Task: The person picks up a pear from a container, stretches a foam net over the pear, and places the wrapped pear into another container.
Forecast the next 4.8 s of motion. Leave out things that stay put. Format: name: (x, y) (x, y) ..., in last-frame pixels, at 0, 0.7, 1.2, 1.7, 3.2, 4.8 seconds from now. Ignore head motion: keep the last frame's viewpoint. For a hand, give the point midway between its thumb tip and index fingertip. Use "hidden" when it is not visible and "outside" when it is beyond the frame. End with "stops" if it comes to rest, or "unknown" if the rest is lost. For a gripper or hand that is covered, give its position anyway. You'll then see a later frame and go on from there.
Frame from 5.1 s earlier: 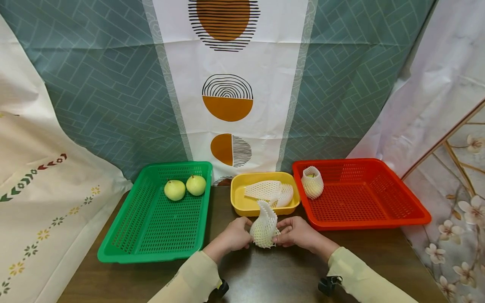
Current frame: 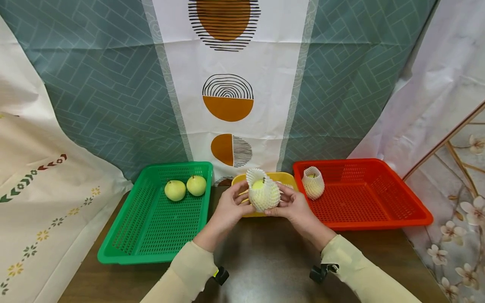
yellow-green pear: (264, 194) (261, 192) (260, 189) (261, 185) (260, 185) (302, 170)
white foam net: (263, 191) (258, 190) (258, 188) (261, 185) (260, 183) (305, 167)
left hand: (253, 194) (256, 196) (255, 191) (252, 187) (250, 186) (279, 189)
right hand: (267, 197) (272, 190) (274, 190) (269, 187) (267, 184) (302, 168)

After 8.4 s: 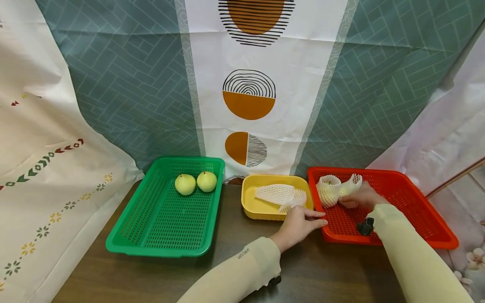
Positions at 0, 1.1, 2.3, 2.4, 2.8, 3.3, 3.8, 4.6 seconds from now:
left hand: (326, 219) (322, 214) (265, 185) (263, 188) (253, 195) (210, 175) (161, 170) (145, 184)

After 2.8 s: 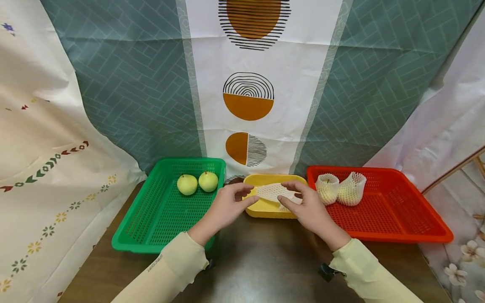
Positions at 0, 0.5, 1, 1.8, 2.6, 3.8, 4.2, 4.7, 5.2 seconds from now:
left hand: (254, 193) (212, 174) (164, 170) (149, 184) (140, 192) stops
right hand: (277, 191) (252, 175) (234, 169) (222, 171) (212, 173) (202, 182) (204, 183) (205, 177) (208, 170)

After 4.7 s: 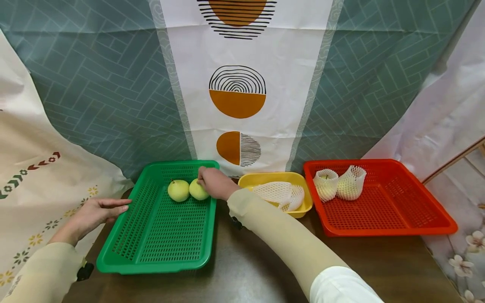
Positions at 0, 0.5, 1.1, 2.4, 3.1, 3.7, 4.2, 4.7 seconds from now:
yellow-green pear: (199, 189) (199, 184) (209, 181) (261, 199) (268, 216) (269, 221) (267, 224) (270, 228)
left hand: (124, 204) (124, 204) (125, 206) (225, 184) (261, 212) (270, 219) (268, 225) (271, 231)
right hand: (196, 182) (198, 174) (208, 169) (258, 187) (265, 205) (266, 212) (266, 219) (267, 232)

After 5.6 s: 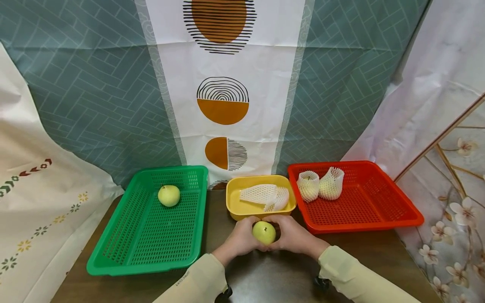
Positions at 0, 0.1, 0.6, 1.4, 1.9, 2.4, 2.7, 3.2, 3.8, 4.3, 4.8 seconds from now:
white foam net: (258, 194) (258, 194) (258, 194) (258, 194) (258, 194) (258, 194) (260, 194) (262, 194) (265, 188) (265, 179) (260, 181)
left hand: (264, 238) (265, 238) (266, 239) (260, 216) (246, 196) (237, 200) (235, 204) stops
right hand: (259, 236) (260, 237) (261, 237) (264, 228) (257, 202) (249, 193) (251, 193) (259, 198) (264, 192) (263, 180) (258, 181)

